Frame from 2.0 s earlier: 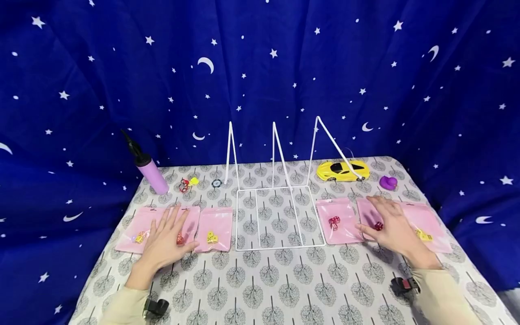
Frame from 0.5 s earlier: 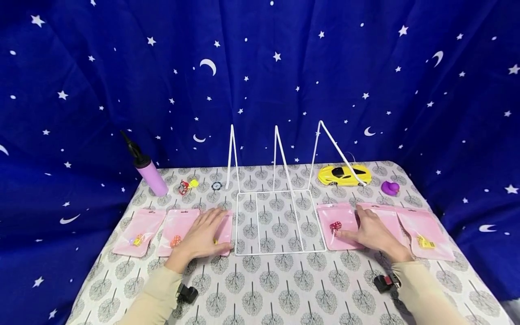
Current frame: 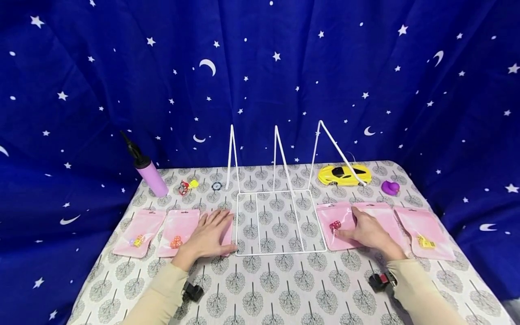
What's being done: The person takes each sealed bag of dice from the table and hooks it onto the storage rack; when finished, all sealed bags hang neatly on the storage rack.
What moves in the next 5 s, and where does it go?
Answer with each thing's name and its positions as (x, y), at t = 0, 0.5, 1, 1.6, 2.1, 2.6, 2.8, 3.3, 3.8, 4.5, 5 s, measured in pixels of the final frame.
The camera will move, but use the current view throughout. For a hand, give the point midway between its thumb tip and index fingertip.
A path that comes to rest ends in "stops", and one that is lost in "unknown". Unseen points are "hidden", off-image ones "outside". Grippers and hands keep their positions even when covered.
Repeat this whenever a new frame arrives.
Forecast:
pink bag of red dice: (340, 225) (340, 225) (343, 224) (343, 225) (342, 231) (345, 237) (350, 237) (367, 227) (369, 220) (359, 209) (345, 186)
right hand: (353, 219) (354, 216) (360, 215) (361, 215) (362, 222) (370, 233) (376, 235) (397, 226) (398, 219) (387, 206) (368, 182)

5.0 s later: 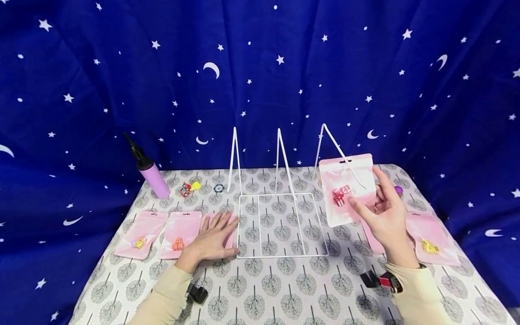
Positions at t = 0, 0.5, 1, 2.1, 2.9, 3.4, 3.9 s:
pink bag of red dice: (348, 190) (336, 167) (327, 154) (326, 146) stops
right hand: (371, 186) (356, 161) (345, 149) (355, 193) (387, 219) (391, 225) (396, 226)

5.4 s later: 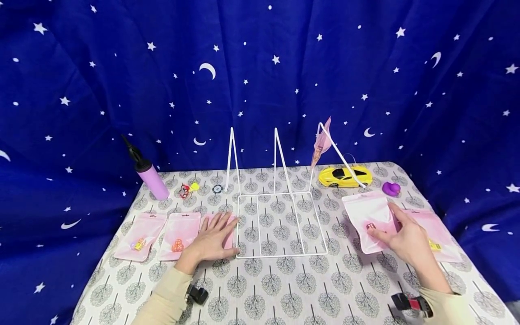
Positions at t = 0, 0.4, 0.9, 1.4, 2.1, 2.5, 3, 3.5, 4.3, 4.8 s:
pink bag of red dice: (370, 221) (367, 224) (379, 236) (374, 218) (364, 209) (348, 188) (332, 162) (324, 150) stops
right hand: (388, 214) (386, 218) (398, 233) (399, 219) (384, 210) (366, 188) (348, 160) (338, 148) (385, 180) (420, 206)

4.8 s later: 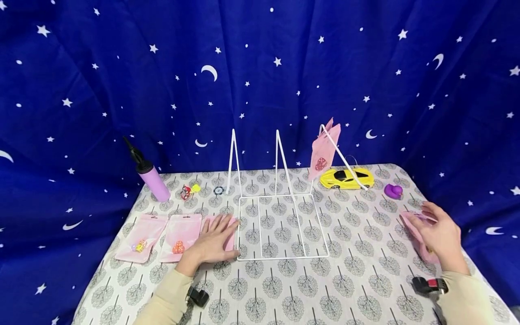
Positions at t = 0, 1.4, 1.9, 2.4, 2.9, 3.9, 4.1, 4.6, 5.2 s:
pink bag of yellow dice: (424, 237) (423, 238) (415, 233) (383, 232) (346, 238) (308, 230) (302, 223) (298, 221) (293, 207)
right hand: (423, 208) (438, 229) (432, 220) (400, 218) (366, 227) (332, 218) (326, 212) (320, 209) (315, 196)

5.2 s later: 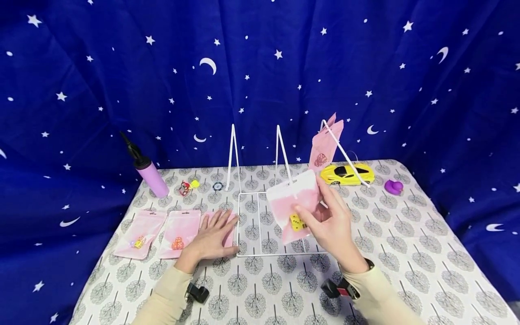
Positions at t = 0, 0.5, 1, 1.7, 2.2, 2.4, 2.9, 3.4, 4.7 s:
pink bag of yellow dice: (294, 206) (288, 178) (281, 159) (280, 152) stops
right hand: (316, 193) (308, 166) (301, 146) (297, 149) (307, 168) (310, 179) (323, 207) (330, 223) (331, 232)

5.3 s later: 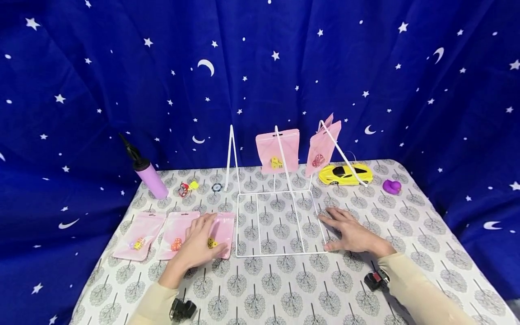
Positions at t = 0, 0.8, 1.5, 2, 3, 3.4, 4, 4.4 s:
pink bag of yellow dice: (217, 235) (217, 235) (218, 235) (218, 234) (219, 232) (225, 233) (255, 246) (280, 247)
left hand: (229, 228) (221, 230) (217, 233) (217, 233) (216, 231) (222, 231) (250, 242) (272, 243)

